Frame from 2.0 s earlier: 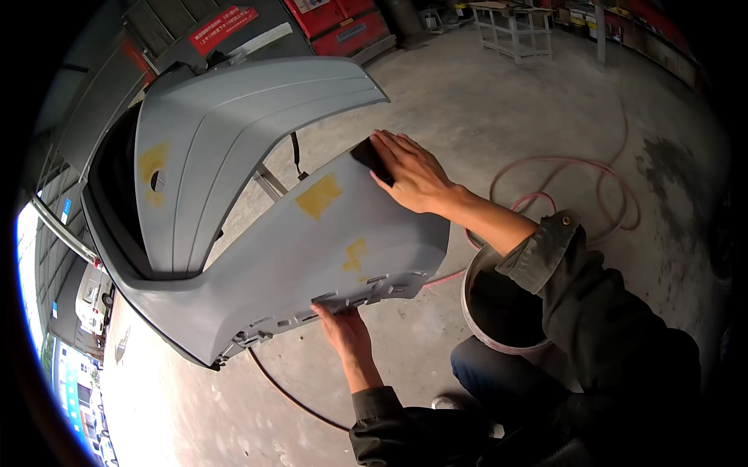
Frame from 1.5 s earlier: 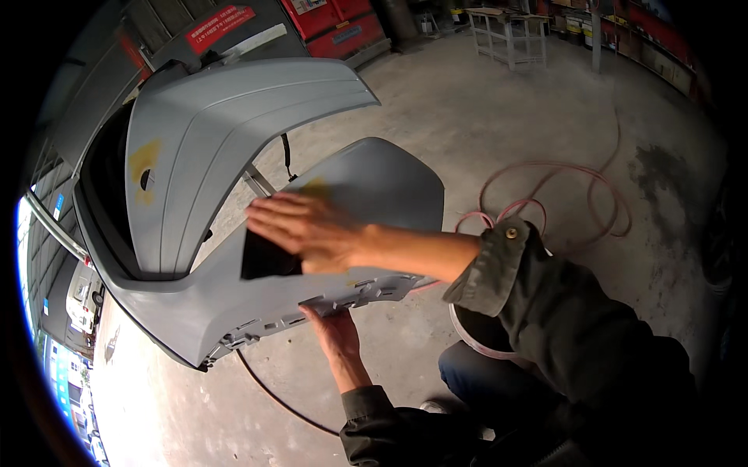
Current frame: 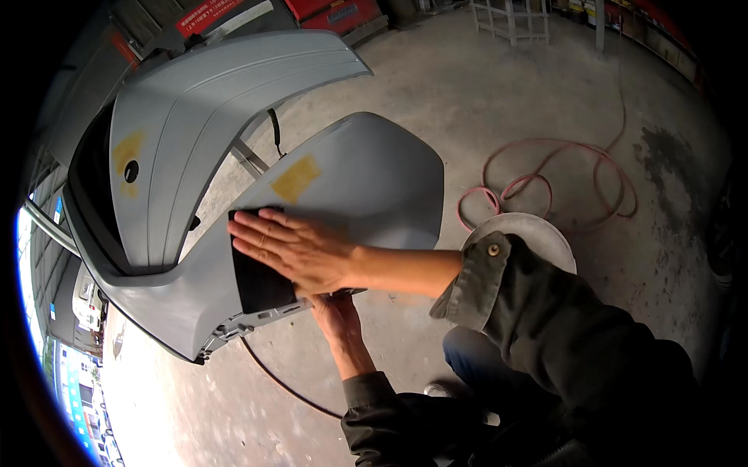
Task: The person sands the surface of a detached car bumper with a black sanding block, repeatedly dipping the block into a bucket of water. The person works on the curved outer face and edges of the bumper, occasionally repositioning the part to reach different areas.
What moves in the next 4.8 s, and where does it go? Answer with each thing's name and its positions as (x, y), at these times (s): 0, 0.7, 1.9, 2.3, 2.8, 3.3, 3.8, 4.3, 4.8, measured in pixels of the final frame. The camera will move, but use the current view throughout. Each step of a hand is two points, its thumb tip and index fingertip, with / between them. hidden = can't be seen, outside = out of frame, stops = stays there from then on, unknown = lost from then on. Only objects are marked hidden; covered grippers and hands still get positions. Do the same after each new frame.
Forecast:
black sanding block: (262, 266) (284, 210) (318, 211) (333, 198) (332, 232) (324, 217) (317, 234) (279, 233) (284, 241)
right hand: (278, 289)/(238, 237) (301, 226)/(292, 170) (324, 243)/(306, 193) (335, 230)/(333, 172) (329, 254)/(322, 199) (341, 234)/(319, 187) (343, 246)/(310, 194) (309, 244)/(278, 192) (295, 258)/(254, 210)

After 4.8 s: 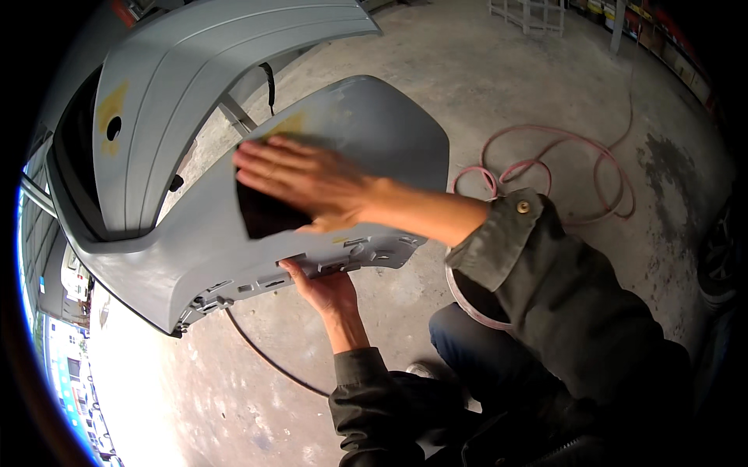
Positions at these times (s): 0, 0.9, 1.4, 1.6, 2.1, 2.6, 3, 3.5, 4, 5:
black sanding block: (271, 202) (258, 204) (235, 233) (339, 131) (245, 249) (190, 280) (193, 279) (184, 292) (278, 192) (314, 154)
left hand: (279, 265)/(292, 236) (277, 266)/(289, 240) (282, 265)/(297, 240) (278, 263)/(292, 236) (280, 273)/(297, 247) (301, 257)/(315, 238) (305, 255)/(317, 238) (302, 268)/(314, 250) (282, 264)/(299, 236) (278, 266)/(290, 240)
right hand: (282, 222)/(241, 166) (270, 229)/(233, 173) (253, 237)/(207, 202) (344, 163)/(340, 112) (260, 257)/(212, 223) (210, 283)/(163, 256) (208, 284)/(163, 259) (201, 303)/(150, 269) (299, 212)/(273, 152) (317, 191)/(315, 130)

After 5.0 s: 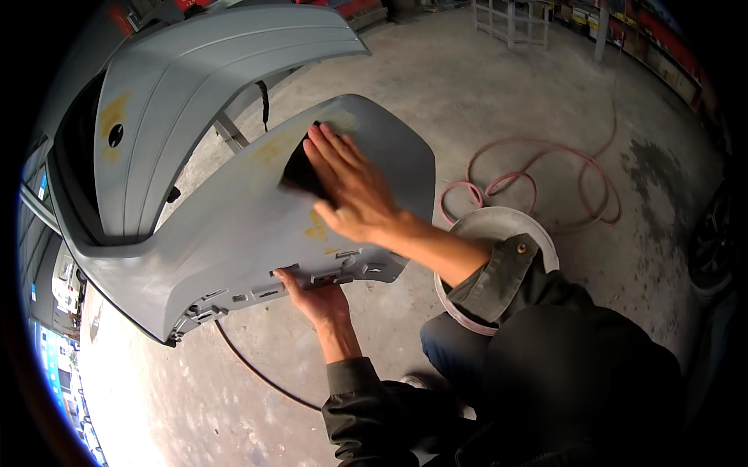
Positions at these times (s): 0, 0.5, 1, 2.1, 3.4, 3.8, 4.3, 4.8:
black sanding block: (309, 167) (241, 221) (295, 151) (263, 274) (358, 246) (488, 272) (488, 264) (398, 142)
left hand: (273, 275)/(284, 251) (273, 279)/(286, 252) (271, 276)/(282, 250) (276, 280)/(293, 249) (269, 268)/(275, 242) (275, 267)/(283, 251) (295, 266)/(305, 259) (293, 265)/(304, 259)
right hand: (311, 203)/(310, 144) (255, 250)/(235, 188) (297, 188)/(291, 133) (269, 273)/(231, 246) (357, 265)/(340, 219) (473, 281)/(467, 282) (476, 279)/(473, 282) (399, 134)/(384, 136)

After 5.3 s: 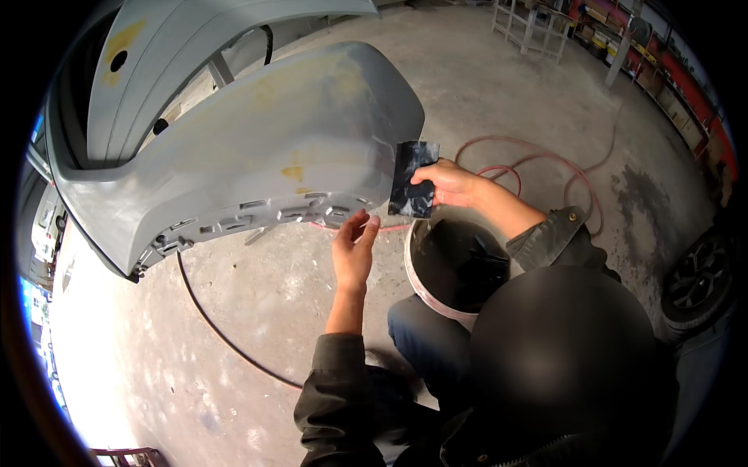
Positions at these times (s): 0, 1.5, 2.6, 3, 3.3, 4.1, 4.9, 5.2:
black sanding block: (414, 179) (246, 202) (404, 211) (272, 180) (360, 172) (359, 190) (310, 182) (294, 173)
left hand: (375, 219)/(365, 214) (282, 220)/(280, 206) (280, 206)/(289, 191) (283, 211)/(297, 193) (307, 204)/(306, 194) (300, 205)/(308, 198) (295, 209)/(304, 199) (285, 212)/(303, 196)
right hand: (411, 180)/(401, 176) (251, 211)/(222, 182) (390, 215)/(406, 205) (275, 195)/(279, 145) (332, 191)/(379, 153) (334, 214)/(366, 169) (297, 213)/(300, 152) (279, 210)/(294, 140)

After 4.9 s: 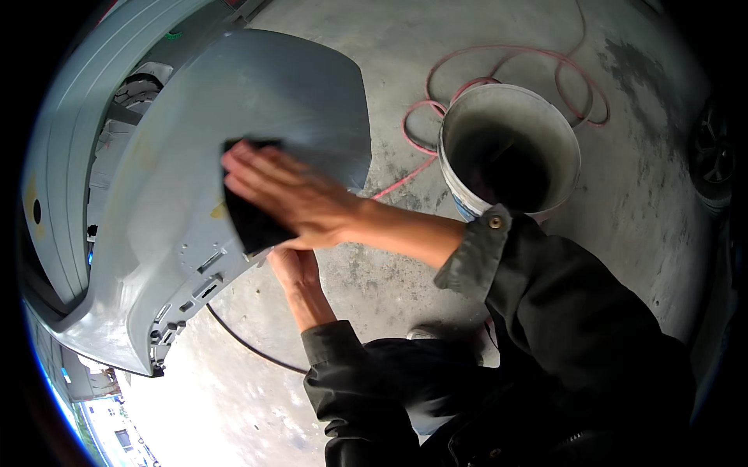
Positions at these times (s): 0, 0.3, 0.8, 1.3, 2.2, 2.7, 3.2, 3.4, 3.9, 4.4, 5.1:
black sanding block: (257, 201) (236, 200) (235, 213) (213, 258) (215, 250) (225, 216) (242, 215) (273, 208) (251, 230) (272, 224) (228, 250)
left hand: (270, 224)/(277, 207) (261, 233)/(275, 205) (263, 242)/(266, 213) (275, 240)/(277, 212) (270, 229)/(274, 205) (265, 235)/(278, 207) (268, 228)/(275, 199) (267, 227)/(269, 207) (280, 217)/(265, 202) (295, 209)/(276, 195) (291, 217)/(274, 200)
right hand: (261, 240)/(228, 176) (243, 245)/(215, 168) (246, 239)/(210, 185) (229, 273)/(185, 238) (226, 266)/(182, 231) (236, 245)/(207, 181) (247, 256)/(223, 181) (273, 250)/(240, 188) (263, 233)/(219, 240) (283, 224)/(239, 228) (238, 252)/(193, 241)

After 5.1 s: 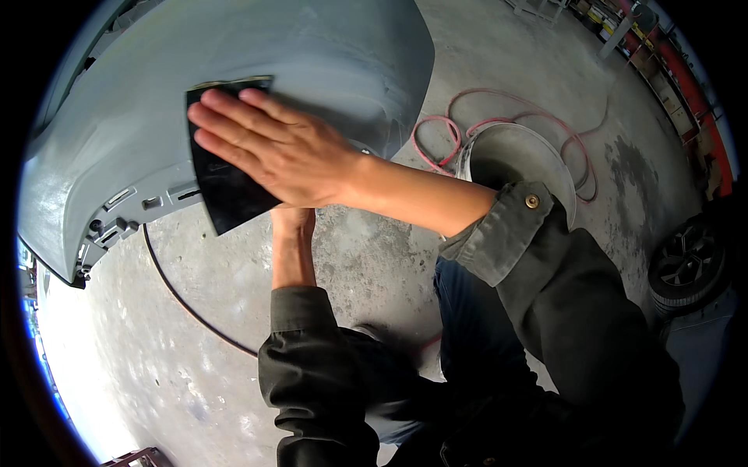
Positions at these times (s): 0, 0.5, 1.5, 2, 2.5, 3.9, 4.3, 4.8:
black sanding block: (234, 159) (287, 167) (315, 148) (283, 170) (514, 140) (463, 19) (469, 82) (486, 172)
left hand: (306, 160)/(289, 137) (269, 164)/(285, 139) (291, 157)/(300, 135) (295, 159)/(290, 137) (356, 135)/(323, 112) (316, 147)/(305, 143) (292, 145)/(286, 146) (236, 166)/(235, 164)
right hand: (242, 167)/(200, 128) (294, 176)/(256, 143) (318, 166)/(294, 116) (287, 198)/(256, 141) (517, 155)/(519, 135) (467, 15)/(450, 21) (478, 72)/(458, 85) (482, 177)/(486, 171)

